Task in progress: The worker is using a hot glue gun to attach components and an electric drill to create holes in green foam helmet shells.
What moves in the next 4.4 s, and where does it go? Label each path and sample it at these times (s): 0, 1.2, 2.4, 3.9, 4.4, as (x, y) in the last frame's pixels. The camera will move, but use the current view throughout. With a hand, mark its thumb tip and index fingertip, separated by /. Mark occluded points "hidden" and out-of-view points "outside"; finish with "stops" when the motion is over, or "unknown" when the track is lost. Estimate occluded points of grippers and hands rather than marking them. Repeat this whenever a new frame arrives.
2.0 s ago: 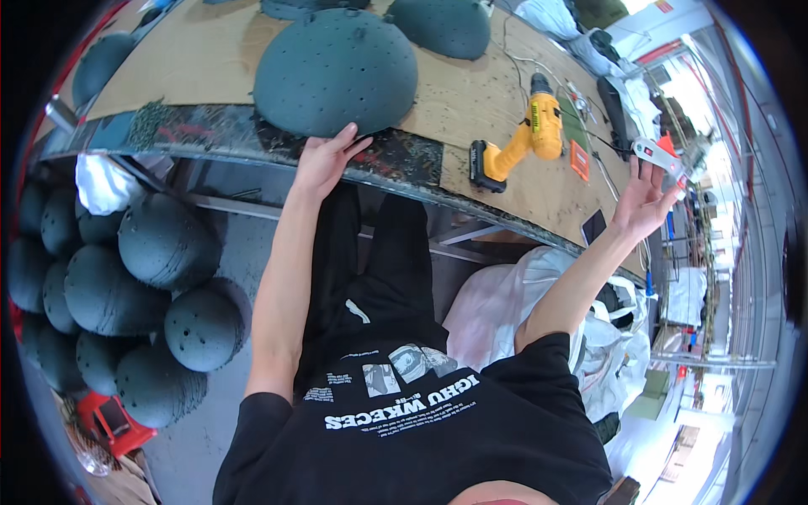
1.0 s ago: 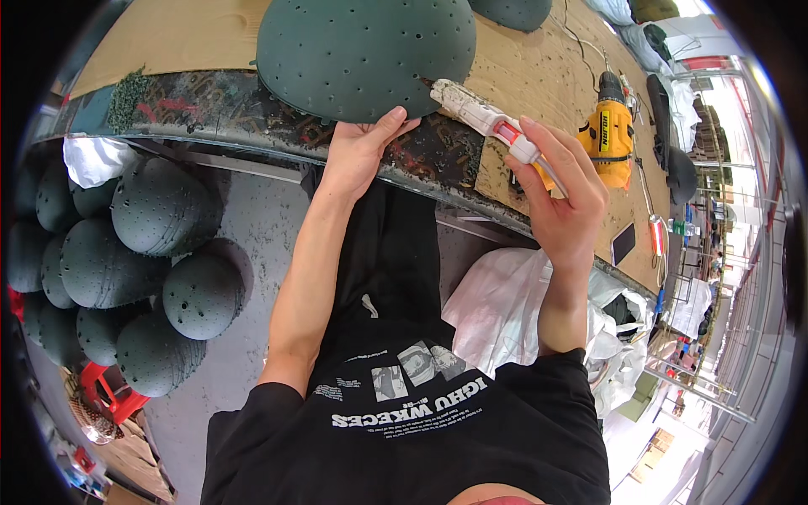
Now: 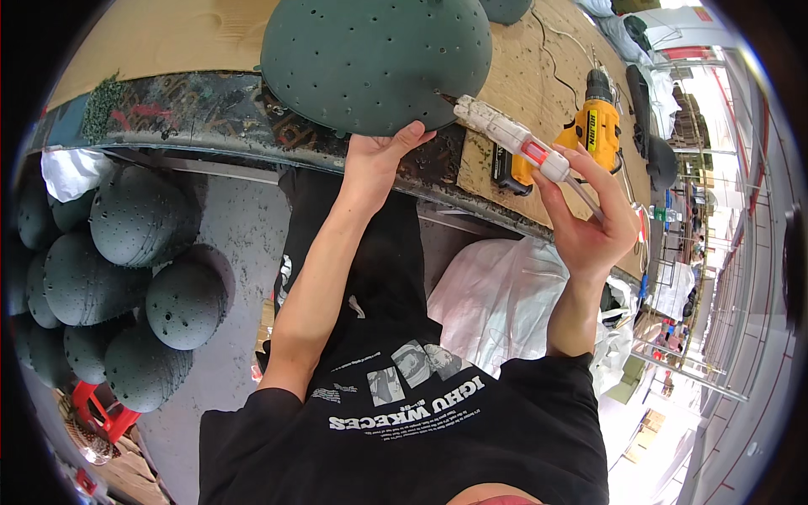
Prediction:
green perforated dome shell: (376, 59) (381, 60) (341, 33) (354, 54) (353, 59)
white hot glue gun: (511, 136) (508, 133) (445, 160) (494, 121) (487, 117)
left hand: (420, 119)/(416, 98) (425, 118)/(430, 94) (349, 57)/(353, 45) (402, 101)/(404, 92) (404, 102)/(406, 94)
right hand: (541, 173)/(566, 150) (528, 204)/(540, 145) (481, 174)/(468, 143) (521, 130)/(522, 108) (516, 122)/(517, 104)

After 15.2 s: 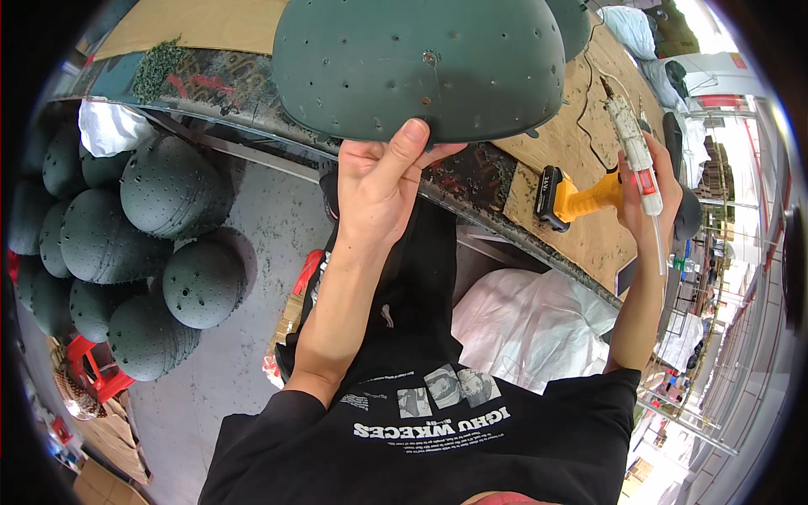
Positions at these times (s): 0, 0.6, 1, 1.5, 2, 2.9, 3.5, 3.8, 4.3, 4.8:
green perforated dome shell: (418, 66) (386, 10) (361, 13) (348, 17) (317, 33) (395, 71) (417, 61) (482, 85) (499, 93) (508, 94)
white hot glue gun: (635, 154) (674, 149) (663, 143) (655, 144) (650, 146) (689, 209) (564, 213) (494, 173) (495, 116) (492, 102)
left hand: (411, 123)/(426, 105) (270, 88)/(304, 61) (241, 108)/(284, 101) (278, 110)/(228, 69) (268, 94)/(290, 74) (353, 136)/(386, 120) (433, 99)/(455, 98) (478, 158)/(486, 141) (477, 134)/(488, 126) (478, 131)/(484, 125)
right hand: (622, 160)/(638, 130) (648, 147)/(642, 143) (639, 148)/(635, 143) (632, 150)/(629, 144) (636, 161)/(635, 148) (656, 187)/(662, 173) (567, 205)/(568, 170) (512, 180)/(517, 158) (493, 138)/(501, 131) (493, 127)/(500, 122)

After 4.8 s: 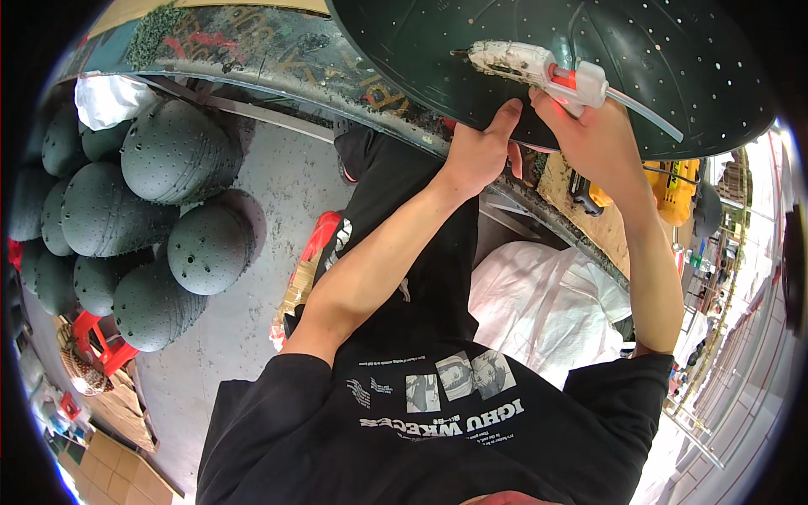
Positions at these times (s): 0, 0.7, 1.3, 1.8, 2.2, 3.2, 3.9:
green perforated dome shell: (555, 63) (559, 63) (562, 63) (563, 63) (565, 65) (555, 67) outside
white hot glue gun: (539, 69) (539, 68) (540, 69) (541, 69) (544, 71) (532, 91) hidden
left hand: (519, 99)/(525, 93) (517, 100)/(520, 95) (517, 99)/(522, 97) (516, 99)/(522, 98) (519, 99)/(522, 98) (517, 101)/(527, 103) (478, 74)/(494, 75)

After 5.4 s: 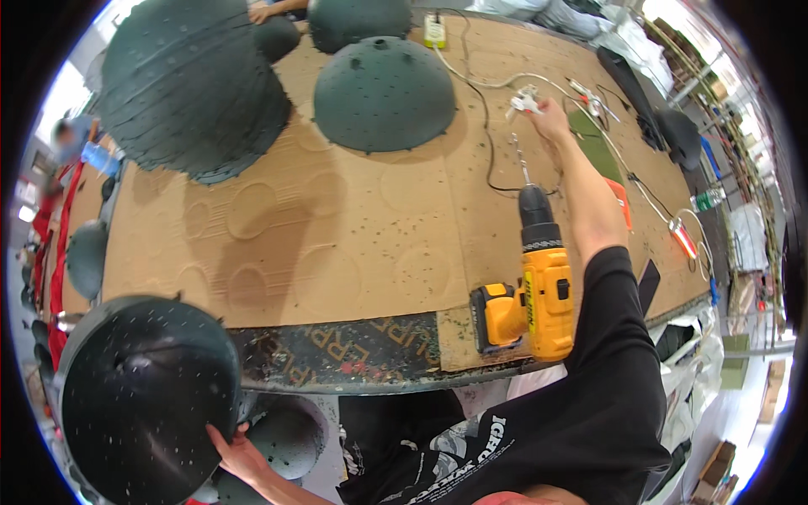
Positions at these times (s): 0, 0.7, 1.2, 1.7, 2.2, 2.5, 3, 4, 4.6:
green perforated dome shell: (149, 398) (164, 370) (296, 415) (294, 441) (302, 427) (298, 429) (292, 429) (276, 411) (279, 407)
white hot glue gun: (525, 101) (521, 148) (521, 148) hidden hidden hidden hidden hidden hidden
left hand: (206, 430)/(195, 420) (219, 434)/(198, 421) (256, 426)/(203, 441) outside/(265, 494) (274, 495)/(249, 471) (276, 495)/(247, 466) (261, 496)/(243, 461) (247, 468)/(239, 435) (272, 474)/(248, 442)
right hand: (527, 112)/(537, 106) outside/(437, 480) (415, 414)/(386, 406) (412, 393)/(395, 396) (417, 384)/(403, 383) (410, 389)/(398, 386) (406, 393)/(387, 389) (375, 400)/(347, 399) (385, 393)/(357, 386)

